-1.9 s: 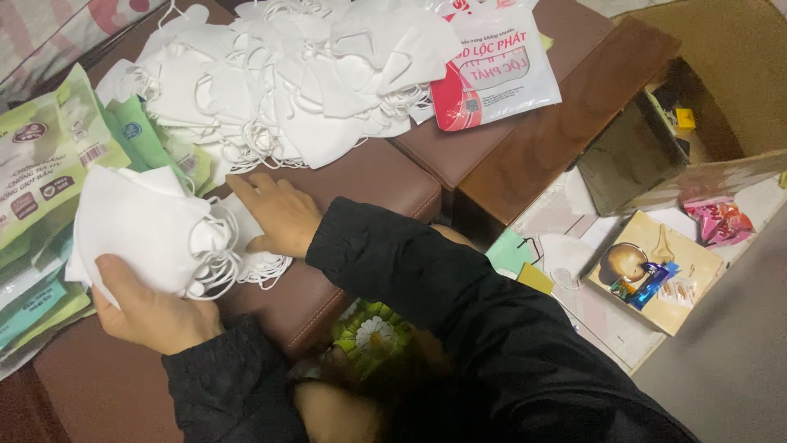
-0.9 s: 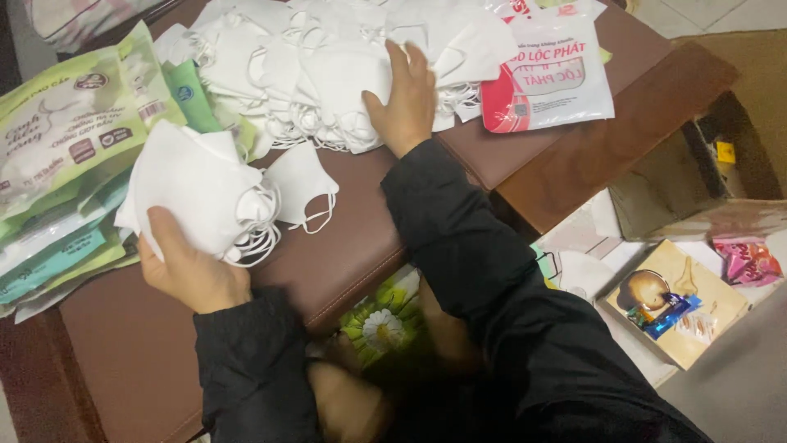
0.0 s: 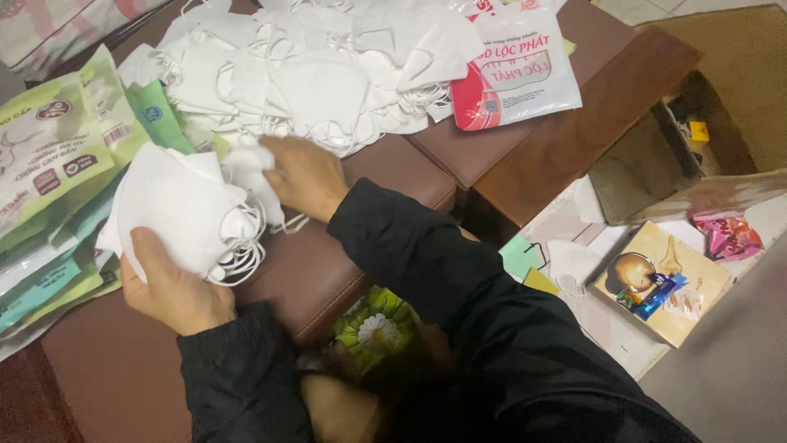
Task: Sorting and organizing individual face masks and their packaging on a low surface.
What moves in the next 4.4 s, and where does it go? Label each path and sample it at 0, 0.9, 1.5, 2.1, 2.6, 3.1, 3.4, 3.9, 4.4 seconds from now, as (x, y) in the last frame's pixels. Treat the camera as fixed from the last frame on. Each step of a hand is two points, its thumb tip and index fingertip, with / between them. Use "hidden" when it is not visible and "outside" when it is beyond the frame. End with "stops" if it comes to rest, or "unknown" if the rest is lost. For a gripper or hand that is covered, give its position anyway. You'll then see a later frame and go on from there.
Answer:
stack of white face masks: (182, 212) (244, 216) (248, 212) (249, 212) (252, 218) (252, 214) (247, 213) (249, 212) (257, 206)
white face mask: (255, 178) (247, 198) hidden hidden hidden hidden hidden hidden hidden
white face mask: hidden (324, 98) (313, 99) (296, 89) (247, 202) hidden hidden hidden hidden
white face mask: hidden hidden hidden hidden (316, 93) (316, 93) (313, 94) (299, 101) (254, 194)
left hand: (144, 229)/(137, 209) (226, 201)/(206, 205) (227, 210)/(212, 205) (230, 209)/(214, 204) (237, 198)/(217, 207) (235, 209)/(213, 200) (233, 215)/(144, 204) (228, 216)/(224, 199) (232, 200)/(219, 198)
right hand: (270, 170)/(263, 148) (262, 186)/(255, 152) (321, 101)/(349, 46) (330, 73)/(327, 67) (259, 170)/(256, 155) (331, 97)/(358, 44) (340, 96)/(353, 42) (326, 85)/(323, 84) (287, 131)/(288, 118)

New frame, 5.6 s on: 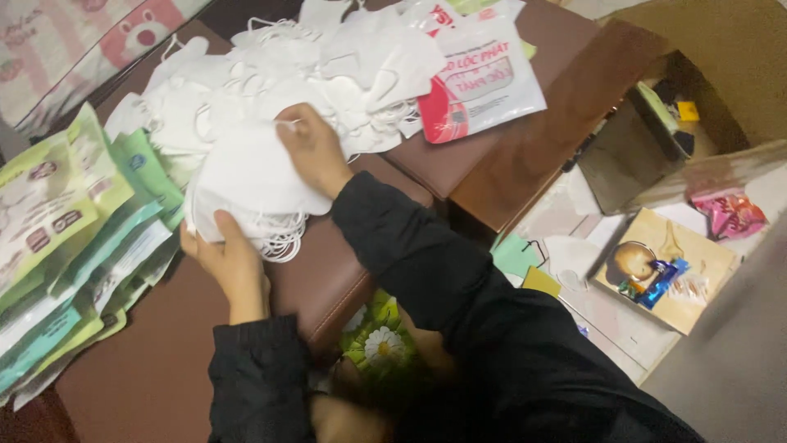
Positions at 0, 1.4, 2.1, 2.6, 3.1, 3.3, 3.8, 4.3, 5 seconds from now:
stack of white face masks: (258, 228) hidden (179, 229) (124, 253) stops
small stack of white face masks: (256, 172) (237, 227) (190, 271) (190, 273) (216, 260) (196, 267) (199, 266) (183, 277) (199, 270)
white face mask: hidden hidden hidden (248, 158) (214, 247) hidden hidden hidden hidden
white face mask: hidden hidden hidden hidden hidden hidden (251, 191) (242, 180) (196, 261)
left hand: (220, 215)/(205, 215) (220, 243)/(196, 228) (157, 283)/(145, 273) (153, 280)/(157, 270) (191, 268)/(162, 258) (177, 283)/(111, 280) (184, 281)/(174, 266) (168, 283)/(160, 273) (168, 289)/(133, 275)
right hand: (279, 128)/(278, 117) (229, 200)/(226, 176) (266, 204)/(263, 154) (275, 140)/(279, 132) (242, 191)/(247, 187) (259, 188)/(266, 155) (264, 201)/(254, 156) (256, 132)/(253, 123) (248, 207)/(245, 172)

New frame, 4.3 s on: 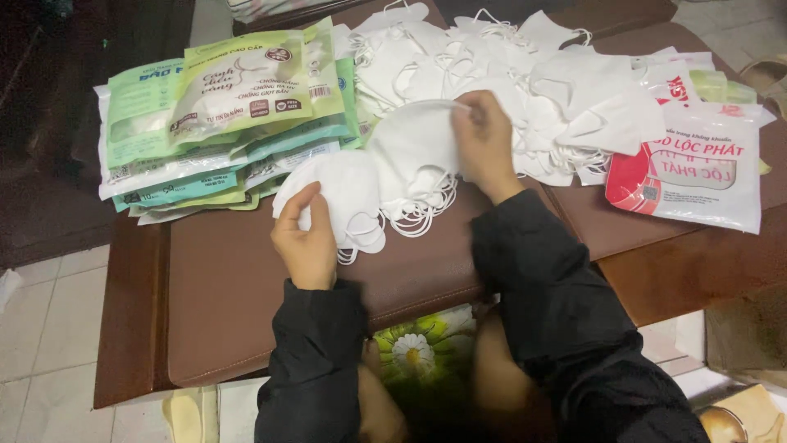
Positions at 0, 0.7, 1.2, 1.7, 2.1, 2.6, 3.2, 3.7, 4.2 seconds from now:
small stack of white face masks: (332, 199) (346, 201) (343, 201) (355, 222) (346, 200) (343, 199) (336, 196) (357, 220) (357, 221)
white face mask: (416, 145) (349, 192) hidden hidden hidden hidden hidden hidden hidden
white face mask: hidden (404, 159) (417, 109) (355, 185) (346, 183) hidden hidden hidden hidden
white face mask: hidden hidden hidden hidden (416, 161) (412, 163) (424, 140) (379, 180) (388, 172)
left hand: (319, 198)/(317, 186) (316, 202)/(300, 177) (320, 201)/(319, 185) (340, 189)/(335, 184) (320, 203)/(298, 175) (326, 205)/(328, 187) (318, 196)/(317, 185) (336, 191)/(341, 182) (333, 199)/(336, 183)
right hand: (454, 111)/(456, 103) (404, 170)/(417, 140) (433, 133)/(438, 128) (382, 194)/(387, 191) (417, 172)/(439, 140) (431, 166)/(442, 152) (463, 114)/(464, 118) (413, 148)/(414, 149) (423, 139)/(424, 145)

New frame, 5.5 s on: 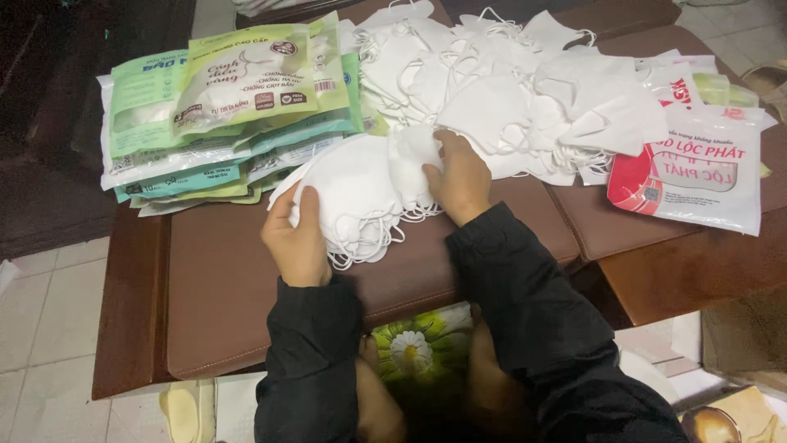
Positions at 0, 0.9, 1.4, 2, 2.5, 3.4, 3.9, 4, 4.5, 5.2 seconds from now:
small stack of white face masks: (344, 197) (341, 195) (388, 221) (394, 225) (367, 220) (322, 189) (326, 186) (327, 188) (331, 187) (335, 188)
white face mask: (416, 162) (444, 104) (470, 117) (429, 147) (385, 150) (324, 177) hidden hidden hidden hidden
white face mask: hidden hidden hidden hidden hidden (404, 165) (404, 165) (405, 163) (436, 124) (466, 123)
left hand: (311, 191)/(307, 181) (310, 191)/(306, 183) (358, 197)/(359, 192) (351, 191)/(364, 190) (343, 190)/(337, 184) (288, 187)/(279, 181) (292, 185)/(283, 180) (293, 186)/(285, 180) (301, 185)/(294, 178) (302, 185)/(296, 178)
right hand: (428, 167)/(438, 135) (481, 115)/(482, 117) (471, 148)/(470, 141) (464, 160)/(458, 173) (429, 148)/(432, 145) (407, 178)/(442, 143) (403, 190)/(436, 134) (404, 188)/(434, 137) (461, 137)/(486, 98) (401, 190)/(402, 148)

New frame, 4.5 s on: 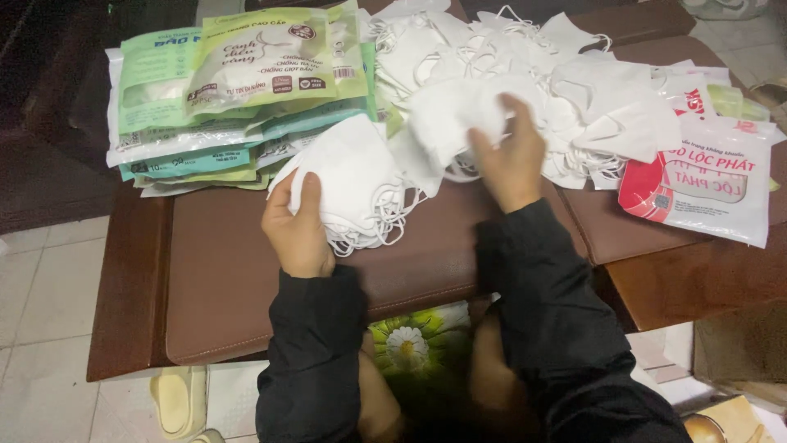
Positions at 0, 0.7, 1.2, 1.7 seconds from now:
white face mask: (453, 121) (482, 122) (482, 122) hidden
white face mask: (416, 166) (416, 166) (416, 165) (453, 129)
left hand: (314, 174)/(306, 167) (315, 174)/(309, 167) (321, 176)/(315, 169) (330, 184)/(336, 168)
right hand: (476, 135)/(505, 97) (411, 185)/(415, 143) (426, 163)/(432, 139) (490, 117)/(488, 114)

